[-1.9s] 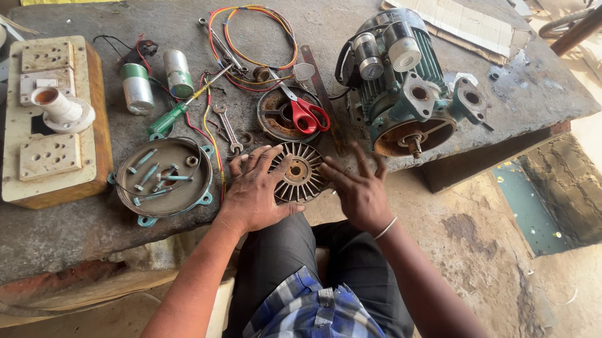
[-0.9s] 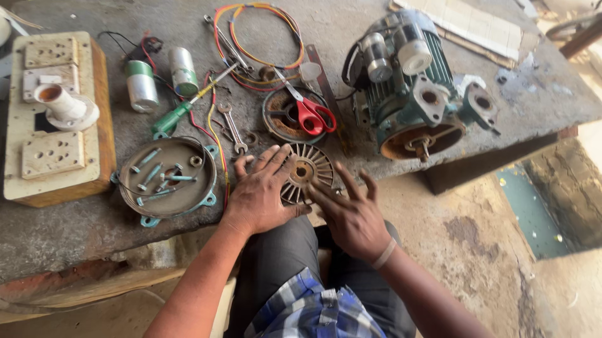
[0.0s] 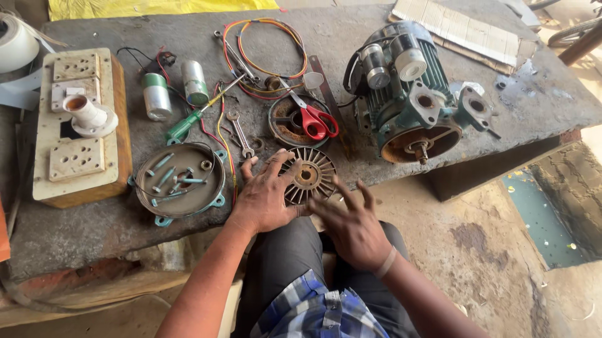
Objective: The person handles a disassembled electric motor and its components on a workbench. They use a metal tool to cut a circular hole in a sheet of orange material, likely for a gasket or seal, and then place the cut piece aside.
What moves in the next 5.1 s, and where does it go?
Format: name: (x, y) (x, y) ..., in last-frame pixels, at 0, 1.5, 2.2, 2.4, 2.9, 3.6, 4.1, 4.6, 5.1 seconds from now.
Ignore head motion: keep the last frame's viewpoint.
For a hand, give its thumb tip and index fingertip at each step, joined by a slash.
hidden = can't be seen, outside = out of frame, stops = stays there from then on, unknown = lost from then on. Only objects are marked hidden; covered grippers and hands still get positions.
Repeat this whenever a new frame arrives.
right hand: (324, 221)/(312, 198) (334, 202)/(320, 184) (323, 209)/(313, 188) (327, 211)/(315, 189) (324, 211)/(313, 188) (336, 219)/(324, 203) (326, 207)/(315, 186) (323, 203)/(314, 183) (328, 211)/(317, 190)

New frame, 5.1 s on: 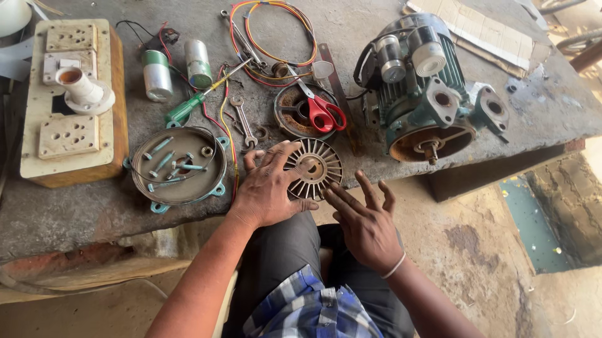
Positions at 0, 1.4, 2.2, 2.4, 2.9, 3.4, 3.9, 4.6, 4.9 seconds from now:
round brass vaned impeller: (311, 168) (312, 168) (317, 164) (317, 164) (289, 162) (288, 158) stops
small tan sandpaper piece: hidden hidden hidden (308, 206) (276, 181) (275, 181) (277, 172) (275, 171) (268, 180)
left hand: (318, 209)/(309, 162) (307, 206)/(309, 161) (317, 237)/(331, 215) (307, 214)/(300, 207) (263, 190)/(271, 175) (279, 202)/(279, 182) (277, 195)/(281, 171) (273, 199)/(277, 179) (261, 205)/(269, 189)
right hand: (333, 207)/(323, 185) (328, 201)/(317, 182) (336, 239)/(346, 212) (342, 197)/(362, 154) (305, 200)/(316, 149) (295, 197)/(305, 150) (289, 201)/(297, 136) (288, 199)/(297, 131) (293, 203)/(303, 120)

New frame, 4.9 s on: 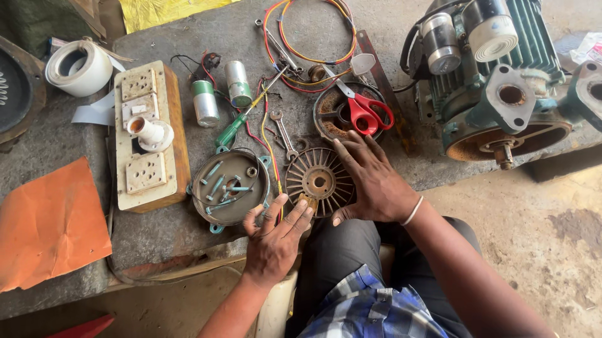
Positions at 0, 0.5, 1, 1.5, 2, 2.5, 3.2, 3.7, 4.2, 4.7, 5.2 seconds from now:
left hand: (302, 227)/(308, 210) (303, 228)/(310, 212) (307, 230)/(312, 211) (312, 228)/(317, 209) (304, 222)/(310, 203) (309, 232)/(313, 208) (312, 228)/(318, 202) (312, 236)/(316, 205) (318, 242)/(314, 208) (328, 242)/(320, 202) (307, 232)/(316, 204)
right hand: (331, 227)/(335, 140) (326, 229)/(326, 144) (339, 230)/(333, 149) (330, 229)/(344, 154) (318, 228)/(347, 160) (324, 224)/(348, 161) (326, 221)/(350, 166) (337, 224)/(348, 177) (330, 222)/(348, 161) (328, 219)/(349, 161) (329, 217)/(344, 164)

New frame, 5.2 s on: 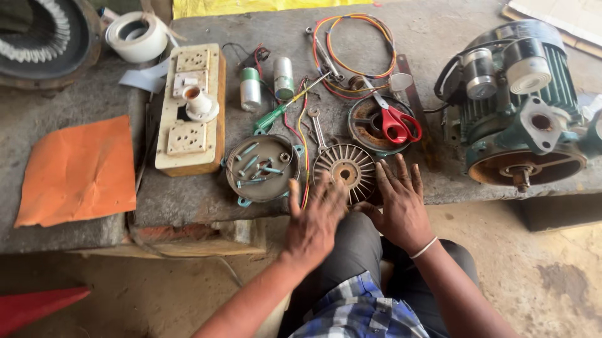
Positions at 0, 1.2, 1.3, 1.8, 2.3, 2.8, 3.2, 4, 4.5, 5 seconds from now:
round brass vaned impeller: (344, 175) (328, 158) (328, 158) (317, 131) (155, 194) (168, 199) (165, 187) (163, 191) (159, 190) (163, 194)
small tan sandpaper piece: hidden (336, 153) (338, 153) (344, 111) (189, 177) (174, 187) (165, 193) (153, 191) (161, 191) (168, 190)
left hand: (334, 217)/(347, 192) (358, 187)/(345, 157) (361, 186)/(355, 154) (339, 126)/(364, 104) (179, 198)/(178, 180) (196, 210)/(177, 197) (183, 214)/(169, 200) (144, 203)/(153, 182) (196, 192)/(205, 177) (435, 144)/(432, 108)
right hand: (356, 207)/(379, 160) (403, 251)/(404, 235) (397, 249)/(398, 233) (394, 254)/(393, 242) (382, 257)/(382, 242) (374, 256)/(375, 244) (376, 255)/(377, 243) (372, 253)/(372, 241) (386, 246)/(386, 235) (398, 244)/(397, 235)

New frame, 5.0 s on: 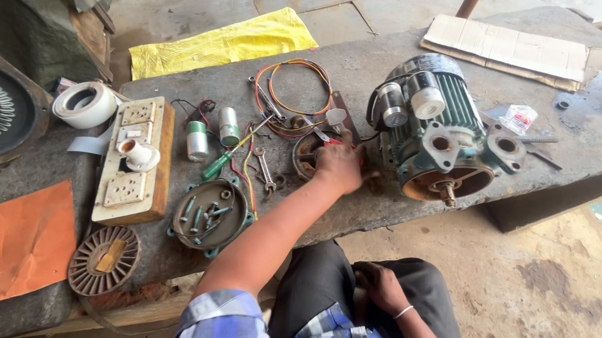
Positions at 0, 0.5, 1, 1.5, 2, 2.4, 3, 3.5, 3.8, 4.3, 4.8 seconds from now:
red-handled scissors: (331, 142) (250, 158) (244, 159) stops
round rusty teal pump cover: (318, 156) (318, 156) (318, 156) (318, 156) (318, 156) (325, 152) (300, 154) (299, 175) (316, 175) (247, 236) (303, 223)
left hand: (368, 171)/(361, 139) (229, 181)/(232, 163) (285, 270)/(284, 260) (298, 272)/(296, 257) (334, 214)/(325, 183) (349, 172)/(344, 150) (291, 121)/(295, 122) (287, 139)/(296, 142) (330, 175)/(324, 170) (223, 222)/(234, 212) (309, 231)/(302, 213)
right hand: (355, 272)/(354, 262) (352, 272)/(351, 260) (352, 268)/(348, 264) (331, 271)/(329, 265) (360, 253)/(366, 232) (362, 243)/(369, 225) (363, 243)/(367, 228) (361, 245)/(363, 232) (360, 245)/(362, 234) (351, 254)/(353, 254) (351, 252)/(354, 252)

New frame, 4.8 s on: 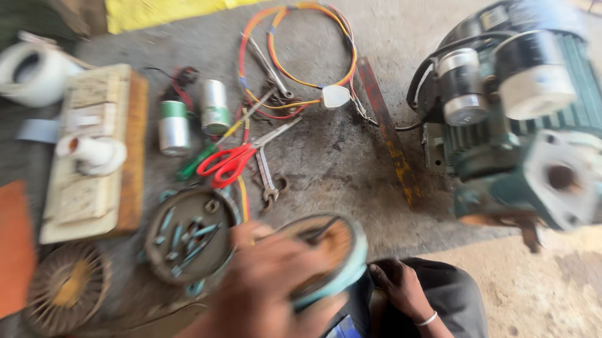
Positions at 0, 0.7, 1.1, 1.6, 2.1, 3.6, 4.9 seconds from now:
round rusty teal pump cover: (313, 258) (343, 230) (343, 230) (343, 230) (343, 230) hidden hidden
orange gasket sheet: (13, 253) (13, 253) outside outside (344, 307) (333, 224) (326, 229)
left hand: (320, 303)/(311, 272) outside outside outside outside (338, 263)/(324, 213) (305, 271)/(288, 233)
right hand: (372, 269)/(375, 266) (381, 282)/(381, 263) (362, 284)/(366, 262) (374, 282)/(378, 265) outside/(410, 337) (377, 246)/(384, 218) (384, 253)/(399, 229)

